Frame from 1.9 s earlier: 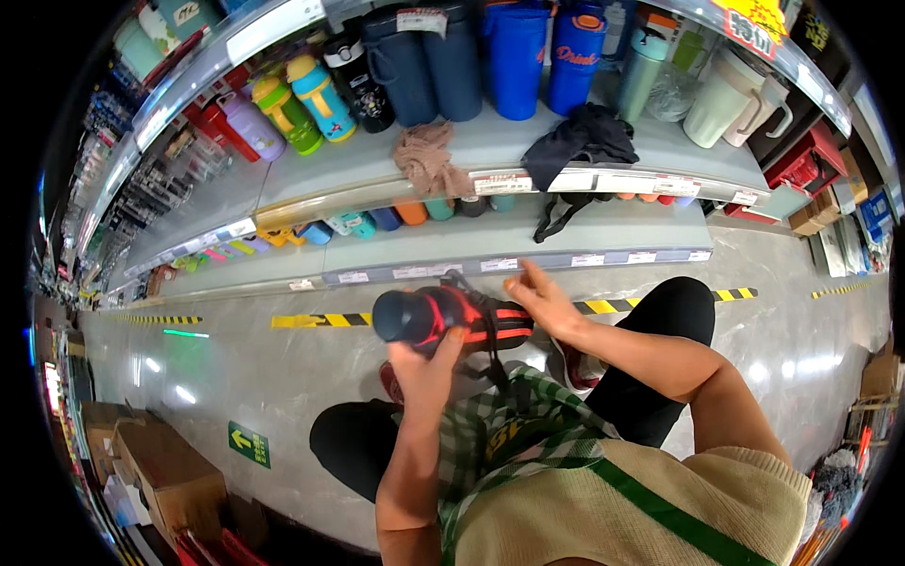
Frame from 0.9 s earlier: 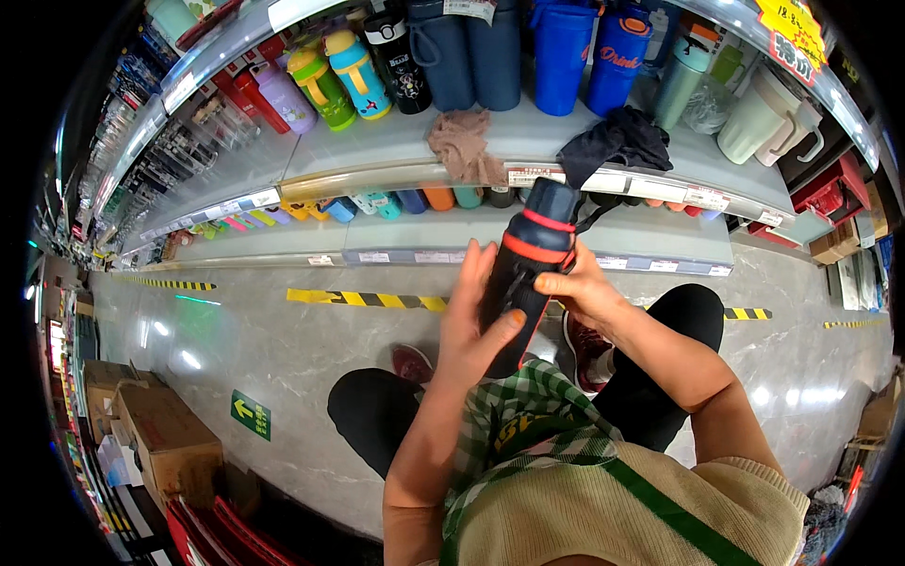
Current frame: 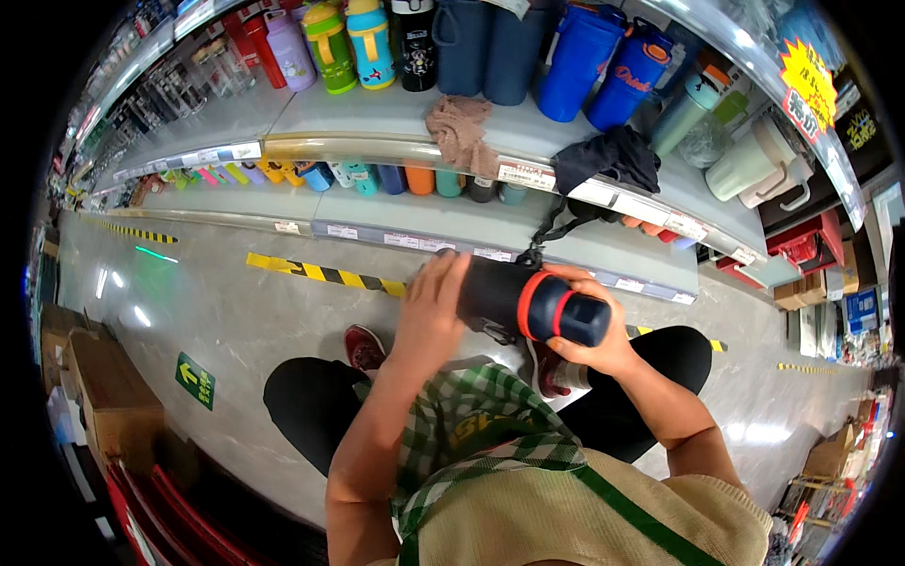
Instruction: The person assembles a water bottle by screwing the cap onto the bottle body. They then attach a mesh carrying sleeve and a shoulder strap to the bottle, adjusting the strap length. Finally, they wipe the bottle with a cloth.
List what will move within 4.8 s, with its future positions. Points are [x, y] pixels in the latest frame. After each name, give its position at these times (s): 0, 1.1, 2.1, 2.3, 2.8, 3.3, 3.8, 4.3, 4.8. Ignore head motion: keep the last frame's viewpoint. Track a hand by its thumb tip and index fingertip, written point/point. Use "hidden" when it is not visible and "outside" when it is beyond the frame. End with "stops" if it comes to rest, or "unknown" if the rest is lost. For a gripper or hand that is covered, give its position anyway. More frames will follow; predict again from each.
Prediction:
navy thermos with red bands: [516, 297] [559, 246] [574, 211] [571, 208] hidden hidden hidden hidden hidden
left hand: [459, 317]/[461, 257] [540, 345]/[562, 340] [547, 374]/[551, 359] [548, 381]/[547, 362] [548, 390]/[547, 371] [545, 395]/[542, 378] [541, 398]/[536, 383] stops
right hand: [554, 342]/[567, 277] [603, 267]/[604, 249] [562, 205]/[584, 201] [561, 199]/[578, 191] [581, 164]/[599, 155] [579, 164]/[595, 154] [577, 164]/[592, 155] [602, 201]/[616, 191] [613, 191]/[626, 183]

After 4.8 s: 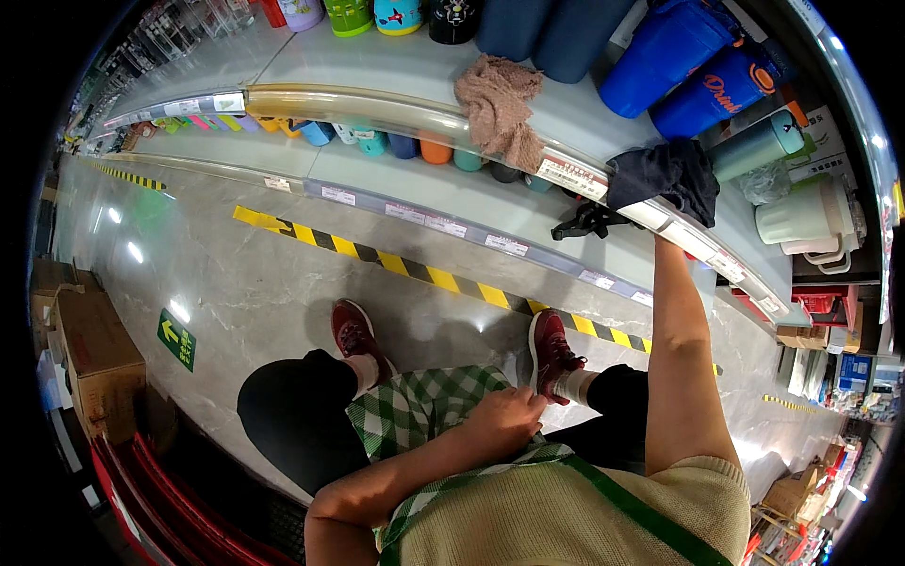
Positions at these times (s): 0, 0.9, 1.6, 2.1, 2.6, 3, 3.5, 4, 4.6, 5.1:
dark green thermos with red bands: hidden [633, 249] [636, 332] [533, 315] [544, 303] [536, 274] [553, 316] [545, 269] [538, 291] [541, 298]
dark navy cloth: [665, 177] [665, 177] [665, 177] [665, 177] [654, 168] [695, 173] [654, 216] [613, 191] [617, 212] [602, 203]
left hand: [537, 426]/[535, 409] [546, 424]/[546, 402] [563, 395]/[568, 308] [529, 371]/[530, 290] [543, 355]/[522, 256] [547, 329]/[516, 239] [567, 358]/[555, 261] [532, 309]/[528, 224] [537, 340]/[524, 244] [531, 333]/[518, 264]
right hand: [649, 194]/[664, 188] [662, 253]/[685, 253] [697, 335]/[733, 255] [647, 216]/[663, 167] [685, 178]/[692, 185] [766, 180]/[735, 157] [628, 276]/[648, 242] [605, 196]/[621, 174] [624, 195]/[605, 178] [608, 176]/[595, 168]

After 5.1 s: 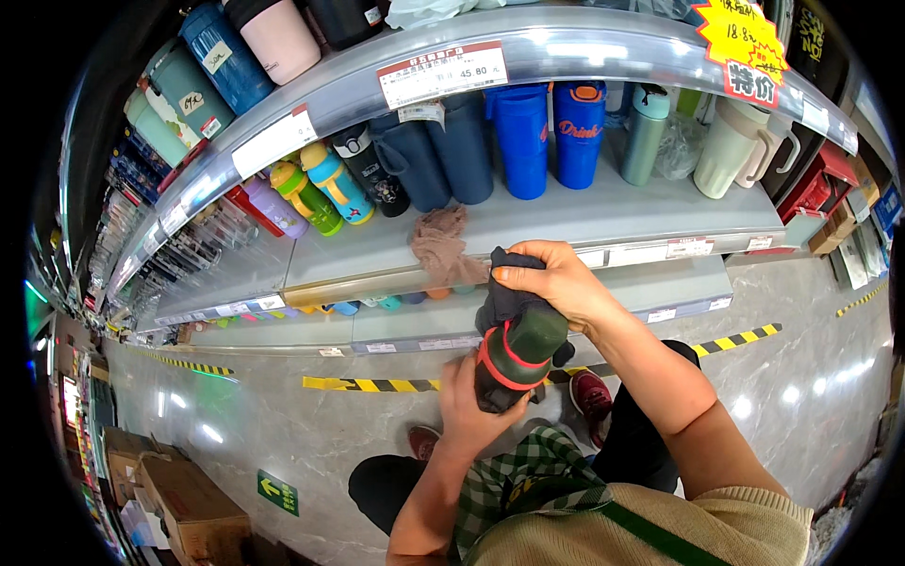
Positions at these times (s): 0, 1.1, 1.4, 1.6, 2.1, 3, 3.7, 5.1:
dark green thermos with red bands: [512, 365] [486, 364] [484, 365] [475, 360] [470, 346] [481, 375] [479, 376] [477, 366]
dark navy cloth: [512, 287] [513, 302] [510, 313] [508, 320] [488, 340] [520, 331] [518, 321] [502, 322]
left hand: [523, 391]/[478, 351] [516, 396]/[457, 348] [513, 396]/[454, 348] [508, 389]/[443, 346] [498, 377]/[438, 343] [477, 407]/[473, 347] [470, 399]/[473, 341] [503, 380]/[451, 347]
right hand: [496, 273]/[495, 269] [502, 314]/[507, 306] [495, 329]/[507, 315] [491, 335]/[503, 320] [481, 354]/[484, 337] [517, 285]/[494, 293] [515, 301]/[509, 292] [489, 325]/[495, 310]

